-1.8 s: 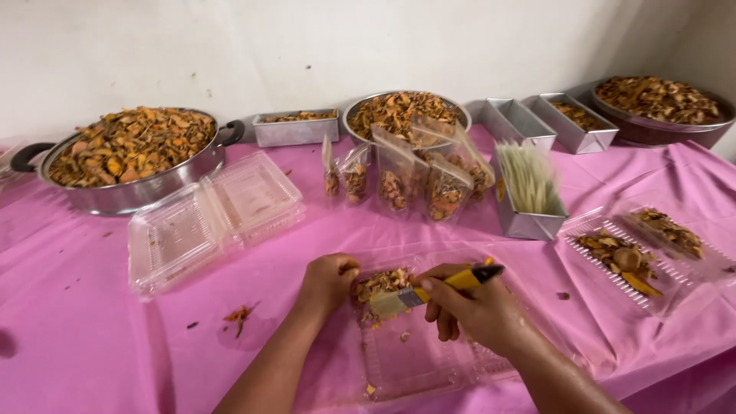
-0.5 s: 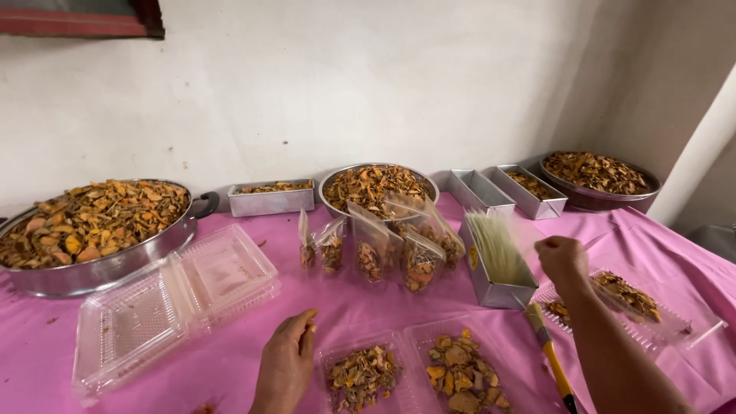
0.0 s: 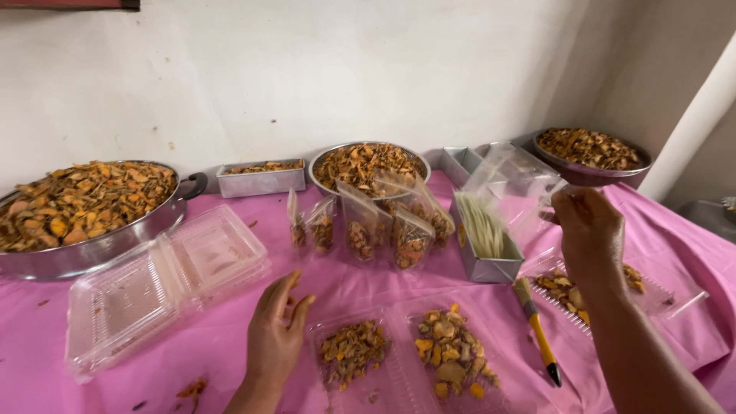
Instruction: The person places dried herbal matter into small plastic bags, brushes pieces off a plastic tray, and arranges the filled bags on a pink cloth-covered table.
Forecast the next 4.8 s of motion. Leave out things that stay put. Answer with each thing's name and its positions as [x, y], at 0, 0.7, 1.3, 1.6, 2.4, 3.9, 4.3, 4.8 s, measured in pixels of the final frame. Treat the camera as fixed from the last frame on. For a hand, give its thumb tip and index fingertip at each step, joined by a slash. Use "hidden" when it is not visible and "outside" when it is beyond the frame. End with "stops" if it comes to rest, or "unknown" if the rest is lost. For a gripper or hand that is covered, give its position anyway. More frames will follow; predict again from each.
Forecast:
small clear zip bag: [512, 190] [358, 322] [357, 334] [354, 342] [324, 366] [273, 359] [293, 357] [328, 349]
small pile of dried herb pieces: [352, 350] [352, 350] [352, 350] [352, 350] hidden [342, 360] [357, 349] [363, 360]
left hand: [311, 306]/[298, 276] outside/[359, 267] [391, 402]/[349, 275] outside/[350, 279] [320, 368]/[328, 318] [311, 399]/[275, 319] [324, 391]/[302, 314] [331, 375]/[323, 313]
right hand: [554, 198]/[554, 195] [367, 308]/[407, 319] [399, 328]/[388, 323] [397, 339]/[380, 332] [359, 351]/[354, 340] [374, 340]/[326, 331] [359, 338]/[339, 324] [344, 338]/[341, 329]

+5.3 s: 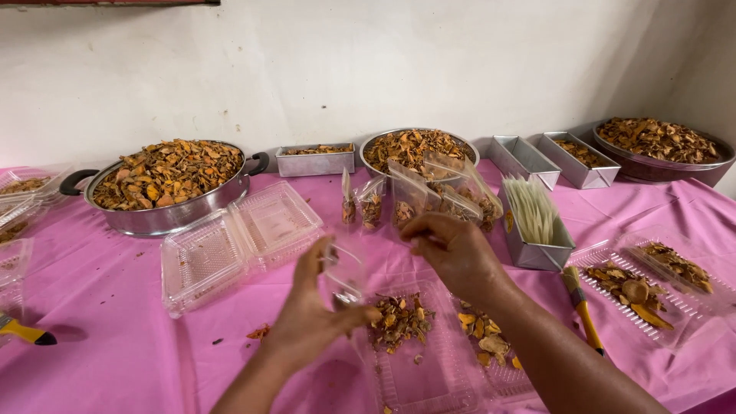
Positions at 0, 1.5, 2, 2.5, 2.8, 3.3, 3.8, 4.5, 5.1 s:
small clear zip bag: [343, 282] [370, 310] [385, 306] [382, 291] [386, 298] [344, 310] [331, 318] [392, 302] [331, 277]
small pile of dried herb pieces: [399, 321] [411, 330] [414, 331] [414, 331] [414, 331] [402, 330] [407, 332] stops
left hand: [381, 310]/[329, 236] [406, 335]/[375, 277] [406, 349]/[375, 261] [412, 337]/[373, 249] [386, 338]/[382, 260] [346, 338]/[334, 261] [346, 344]/[360, 261] [406, 334]/[378, 258] [344, 282]/[324, 227]
right hand: [414, 247]/[403, 237] [407, 311]/[397, 284] [414, 287]/[406, 280] [390, 283]/[391, 278] [386, 306]/[381, 289] [410, 320]/[393, 309] [408, 306]/[403, 304] [398, 294]/[392, 279] [407, 307]/[393, 285]

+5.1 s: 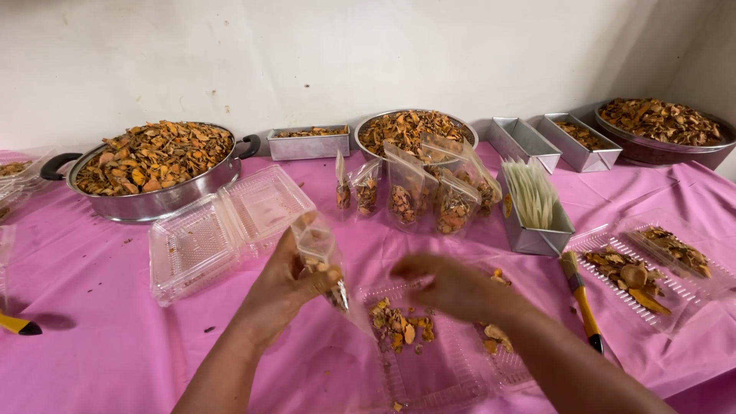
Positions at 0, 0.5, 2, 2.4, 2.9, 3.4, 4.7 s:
small clear zip bag: [324, 267] [363, 294] [323, 279] [330, 277] [340, 280] [361, 288] [372, 264]
small pile of dried herb pieces: [399, 324] [384, 322] [318, 282] [323, 285] [335, 290] hidden [370, 275]
left hand: [337, 272]/[317, 215] [366, 314]/[352, 238] [344, 296]/[304, 217] [356, 305]/[319, 226] [358, 308]/[329, 229] [369, 315]/[349, 235] [400, 296]/[361, 221]
right hand: [403, 296]/[389, 273] [394, 316]/[387, 324] [398, 325]/[381, 311] [386, 320]/[375, 320] [376, 355]/[369, 352] [401, 326]/[392, 342] [399, 237]/[372, 236]

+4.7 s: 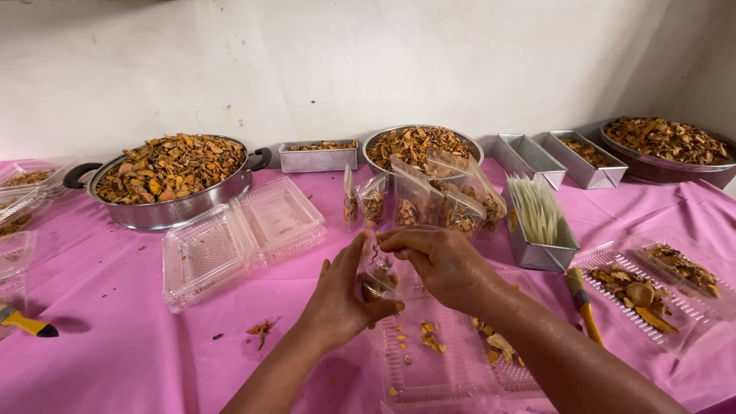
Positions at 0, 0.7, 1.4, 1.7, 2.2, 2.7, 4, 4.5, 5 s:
small clear zip bag: [378, 274] [386, 292] [318, 246] [336, 269] [343, 280] [352, 286] [388, 301] [390, 281] [359, 283]
small pile of dried herb pieces: [376, 284] [384, 297] [321, 257] [332, 274] [337, 285] [345, 293] [380, 304] [389, 289] [354, 287]
left hand: [405, 306]/[368, 232] [406, 324]/[377, 241] [338, 251]/[298, 191] [365, 289]/[318, 212] [368, 310]/[336, 228] [371, 319]/[344, 233] [390, 330]/[378, 247] [414, 316]/[377, 238] [366, 309]/[343, 237]
right hand: [405, 248]/[379, 246] [406, 244]/[403, 237] [446, 347]/[408, 320] [420, 316]/[384, 302] [406, 341]/[405, 349] [405, 345]/[410, 348] [427, 277]/[415, 266] [406, 259]/[394, 260] [413, 335]/[399, 319]

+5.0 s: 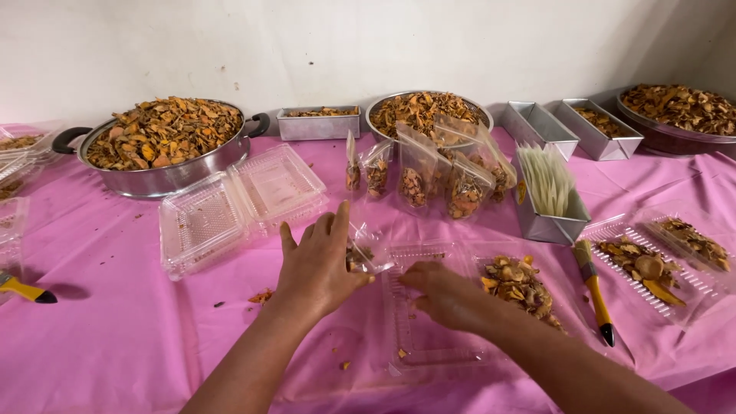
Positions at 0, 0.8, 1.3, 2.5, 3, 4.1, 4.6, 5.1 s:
small clear zip bag: [361, 254] [390, 255] [360, 232] [380, 256] [346, 237] [309, 224] [349, 241] [394, 235]
small pile of dried herb pieces: [357, 258] [389, 261] [360, 240] [379, 268] [345, 247] [313, 235] [347, 248] [394, 245]
left hand: [368, 281]/[345, 206] [403, 293]/[378, 213] [394, 262]/[339, 179] [412, 284]/[366, 204] [376, 256]/[322, 179] [341, 234]/[280, 168] [382, 261]/[319, 186] [428, 278]/[370, 181]
right hand: [415, 307]/[402, 291] [404, 240]/[398, 237] [443, 295]/[447, 295] [435, 228]/[424, 209] [407, 348]/[409, 352] [343, 368]/[351, 374] [419, 243]/[414, 244] [419, 226]/[413, 233]

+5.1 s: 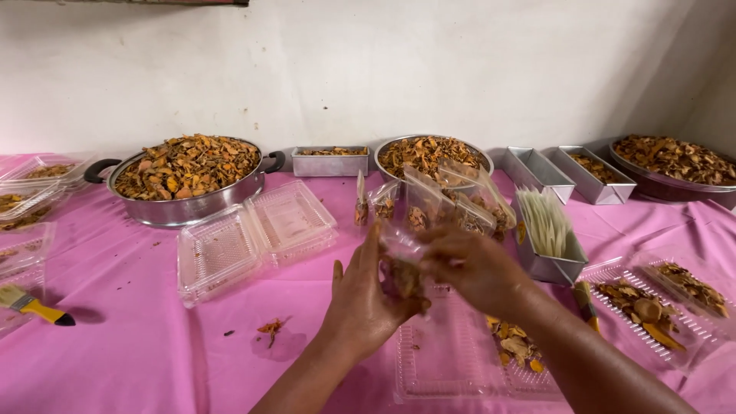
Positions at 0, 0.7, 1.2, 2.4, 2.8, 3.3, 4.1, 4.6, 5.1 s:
small clear zip bag: [404, 270] [443, 266] [461, 304] [455, 321] [432, 308] [430, 300] [417, 279] [382, 267] [385, 281]
small pile of dried herb pieces: [404, 279] [442, 275] [460, 312] [455, 328] [431, 315] [430, 306] [418, 291] [385, 275] [386, 287]
left hand: [436, 313]/[383, 219] [407, 291]/[410, 295] [438, 289]/[428, 251] [439, 284]/[440, 281] [434, 289]/[429, 287] [431, 285]/[427, 287] [374, 253]/[394, 249] [329, 261]/[347, 236] [344, 309]/[345, 276]
right hand: [427, 262]/[421, 269] [480, 245]/[470, 258] [468, 282]/[450, 292] [466, 290]/[481, 263] [451, 296]/[445, 285] [457, 290]/[454, 277] [482, 271]/[475, 252] [421, 307]/[421, 304] [416, 303]/[422, 308]

